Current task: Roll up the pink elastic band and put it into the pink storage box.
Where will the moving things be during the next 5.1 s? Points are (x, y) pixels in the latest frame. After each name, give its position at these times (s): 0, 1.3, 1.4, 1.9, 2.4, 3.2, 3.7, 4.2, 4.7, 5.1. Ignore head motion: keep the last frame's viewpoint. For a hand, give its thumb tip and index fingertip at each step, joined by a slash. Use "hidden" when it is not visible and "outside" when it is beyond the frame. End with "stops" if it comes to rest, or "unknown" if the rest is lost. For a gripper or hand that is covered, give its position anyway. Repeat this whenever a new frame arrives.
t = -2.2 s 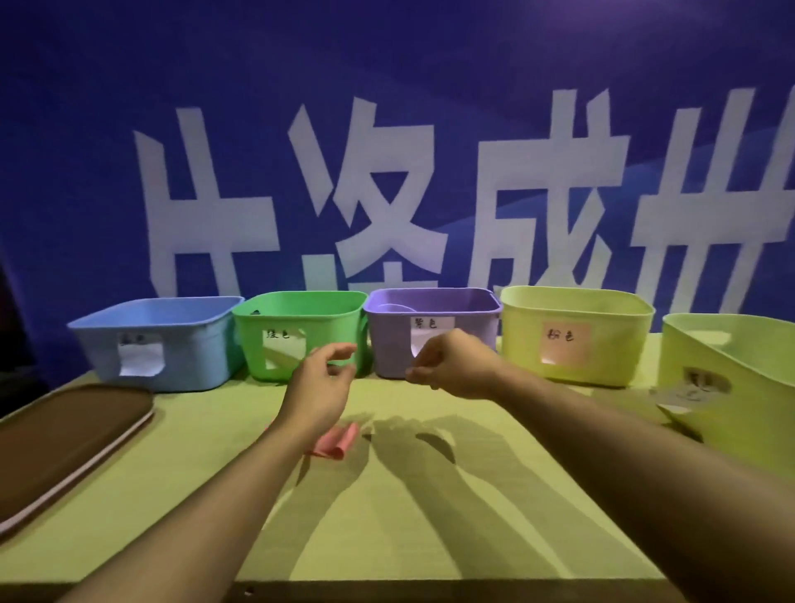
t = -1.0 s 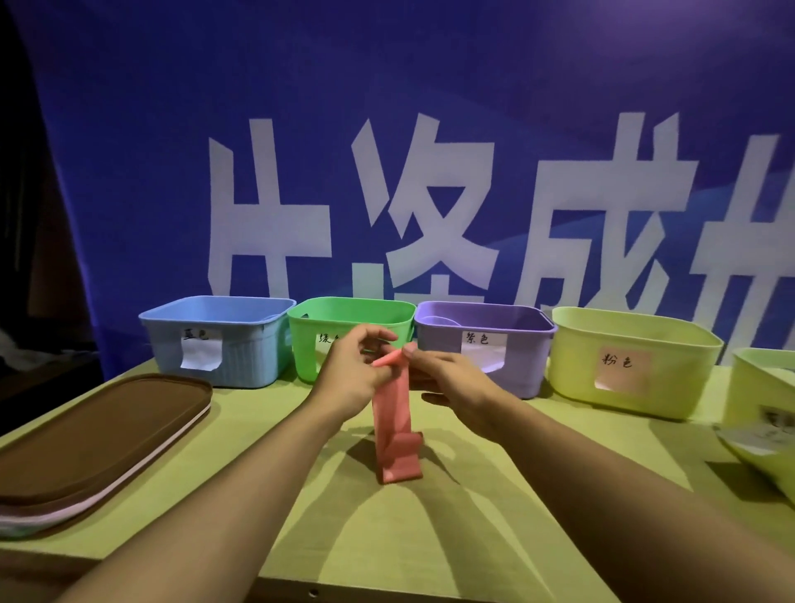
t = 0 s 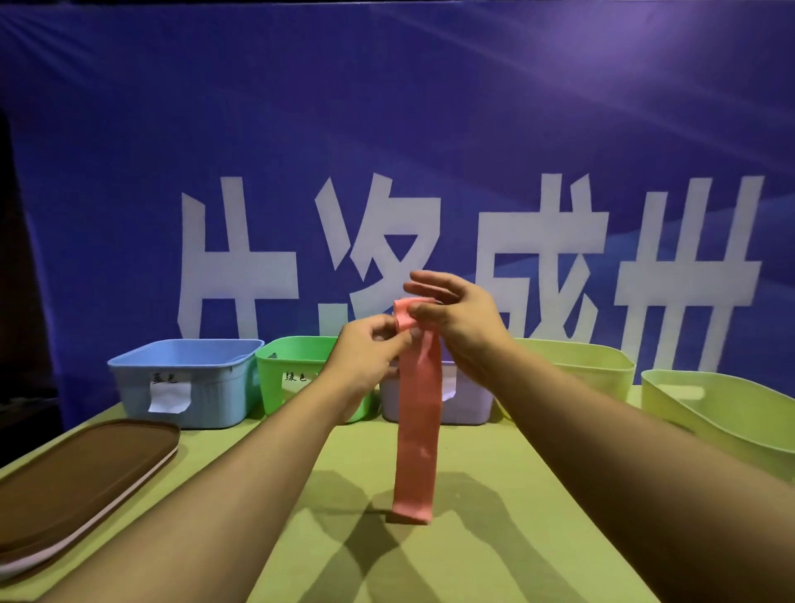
pink elastic band: (419, 413) (450, 452) (445, 448) (443, 453) stops
left hand: (418, 329)/(423, 326) (466, 486)/(464, 477) (455, 478)/(452, 463) (425, 387)/(424, 381) (422, 389)/(423, 384) (425, 393)/(425, 383) (419, 384)/(421, 379) (421, 390)/(424, 379) (421, 395)/(427, 386) (423, 394)/(429, 386)
right hand: (414, 307)/(411, 280) (442, 345)/(444, 332) (440, 350)/(442, 338) (429, 387)/(432, 370) (434, 386)/(433, 375) (438, 391)/(437, 378) (436, 394)/(437, 383) (436, 395)/(435, 392) (442, 390)/(434, 393) (444, 387)/(437, 393)

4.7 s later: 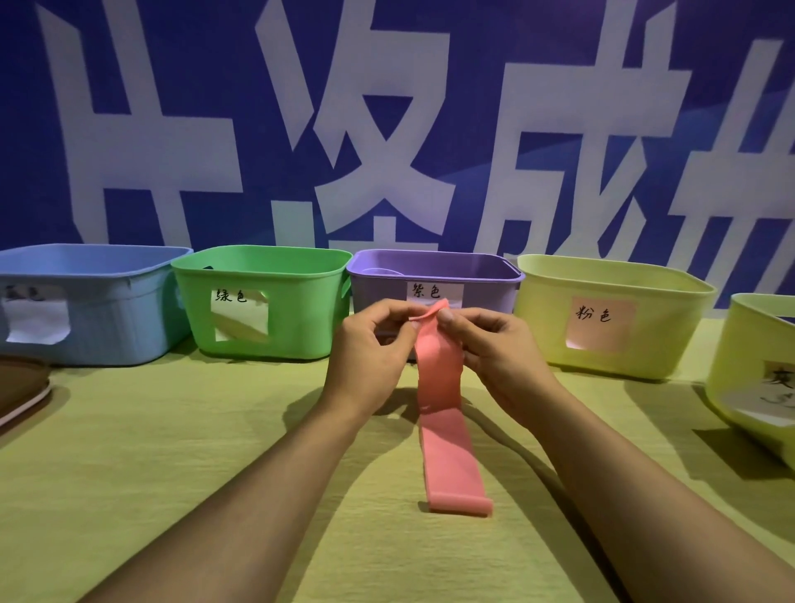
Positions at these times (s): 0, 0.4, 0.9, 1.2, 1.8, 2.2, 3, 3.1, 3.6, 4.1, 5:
pink elastic band: (441, 410) (441, 410) (440, 412) (442, 412) (442, 413) (441, 413) (441, 413) (442, 414) (441, 415) (434, 411) (419, 406)
left hand: (414, 323)/(423, 310) (416, 322)/(426, 311) (425, 321)/(413, 303) (423, 328)/(412, 304) (421, 309)/(425, 314) (425, 319)/(424, 325) (420, 318)/(427, 317) (416, 316)/(427, 317) (416, 318)/(429, 322) (419, 314)/(426, 328) (413, 302)/(420, 319)

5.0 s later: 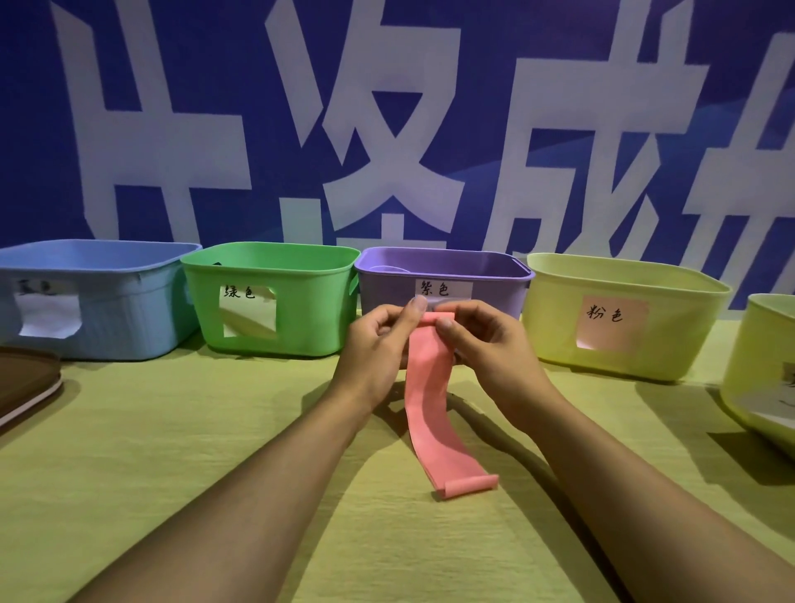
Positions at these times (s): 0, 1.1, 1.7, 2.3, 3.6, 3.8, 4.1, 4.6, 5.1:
pink elastic band: (427, 404) (432, 394) (438, 393) (436, 384) (430, 375) (428, 378) (428, 376) (438, 369) (444, 366)
left hand: (422, 300)/(429, 317) (426, 307)/(433, 325) (435, 323)/(435, 319) (430, 306)/(438, 333) (423, 298)/(441, 333) (425, 298)/(443, 332) (427, 305)/(439, 336) (442, 317)/(451, 329) (446, 333)/(447, 339)
right hand: (442, 319)/(432, 310) (443, 321)/(433, 311) (444, 314)/(436, 329) (437, 325)/(434, 317) (437, 330)/(430, 333) (435, 333)/(429, 329) (435, 335)/(430, 325) (456, 302)/(435, 351) (445, 311)/(430, 342)

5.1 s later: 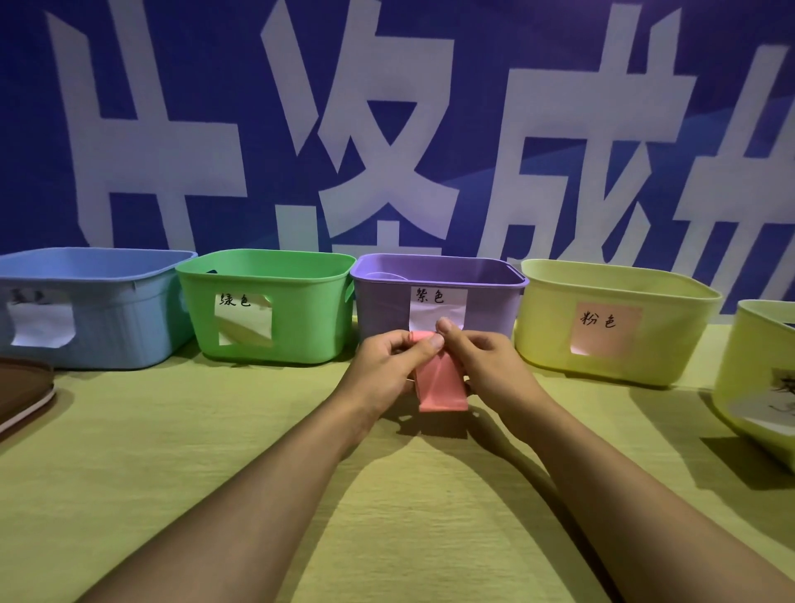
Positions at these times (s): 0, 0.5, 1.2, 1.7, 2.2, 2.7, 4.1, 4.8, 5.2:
pink elastic band: (440, 373) (422, 368) (432, 357) (437, 356) (424, 345) (419, 345) (426, 324) (430, 330) (436, 328)
left hand: (442, 341)/(442, 346) (424, 305)/(443, 341) (431, 315)/(445, 331) (439, 321)/(442, 339) (430, 341)/(434, 343) (413, 312)/(418, 367) (419, 314)/(434, 330) (423, 320)/(438, 327) (420, 325)/(428, 327)
right hand: (440, 318)/(426, 349) (431, 332)/(427, 350) (451, 308)/(426, 359) (447, 308)/(426, 365) (439, 326)/(423, 357) (426, 346)/(411, 357) (428, 336)/(429, 331) (443, 324)/(416, 342) (433, 327)/(417, 330)

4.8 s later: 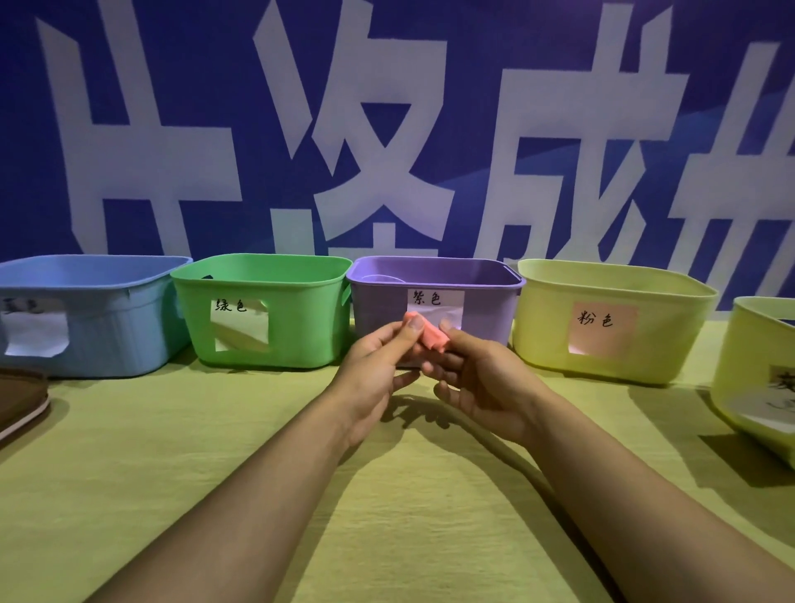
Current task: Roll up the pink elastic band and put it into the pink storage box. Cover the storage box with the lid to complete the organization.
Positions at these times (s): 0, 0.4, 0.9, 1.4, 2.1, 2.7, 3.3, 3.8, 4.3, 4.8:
pink elastic band: (427, 332) (433, 330) (478, 314) (579, 250) hidden hidden hidden hidden hidden hidden
brown plastic lid: (19, 397) (19, 397) (19, 397) (19, 397) (19, 397) (19, 397) outside (206, 260) (670, 273) outside
left hand: (420, 322)/(435, 329) (418, 327)/(425, 328) (409, 314)/(427, 323) (494, 287)/(509, 302) (488, 302)/(504, 316) (269, 329)/(268, 334) outside (25, 169)/(53, 192) (613, 252)/(570, 236) outside
right hand: (440, 326)/(414, 344) (430, 329)/(415, 332) (471, 313)/(468, 315) (571, 238)/(572, 253) (567, 269)/(569, 263) (317, 313)/(331, 300) (89, 391)/(133, 371) (203, 218)/(319, 172) (702, 228)/(769, 199) outside

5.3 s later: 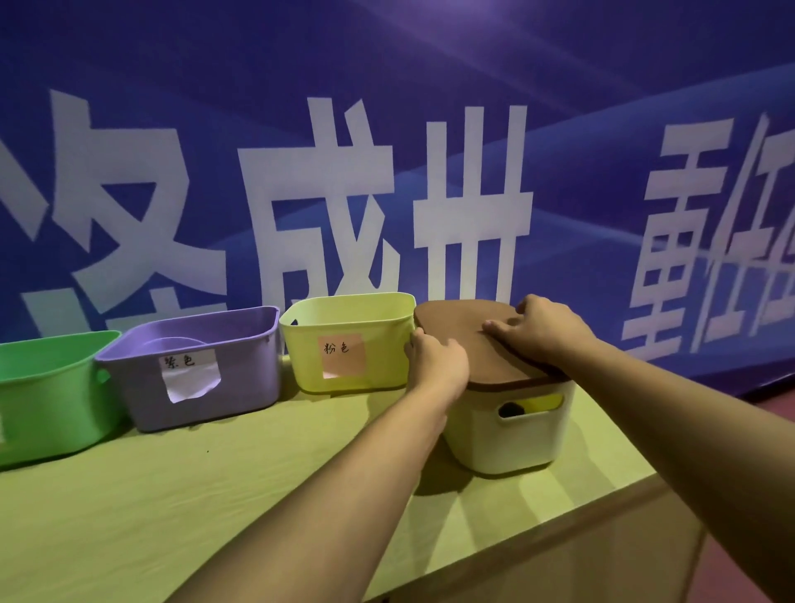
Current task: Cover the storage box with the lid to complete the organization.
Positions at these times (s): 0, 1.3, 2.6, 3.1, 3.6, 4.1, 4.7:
brown plastic lid: (487, 342) (493, 354) hidden hidden (521, 329) stops
brown plastic lid: hidden hidden outside outside outside (227, 267) (339, 296)
left hand: (441, 335)/(414, 321) (461, 322)/(438, 309) outside outside outside (180, 272)/(145, 258) (301, 299)/(294, 285)
right hand: (482, 317)/(517, 315) (466, 316)/(474, 311) outside outside outside (307, 249)/(341, 234) (379, 289)/(401, 299)

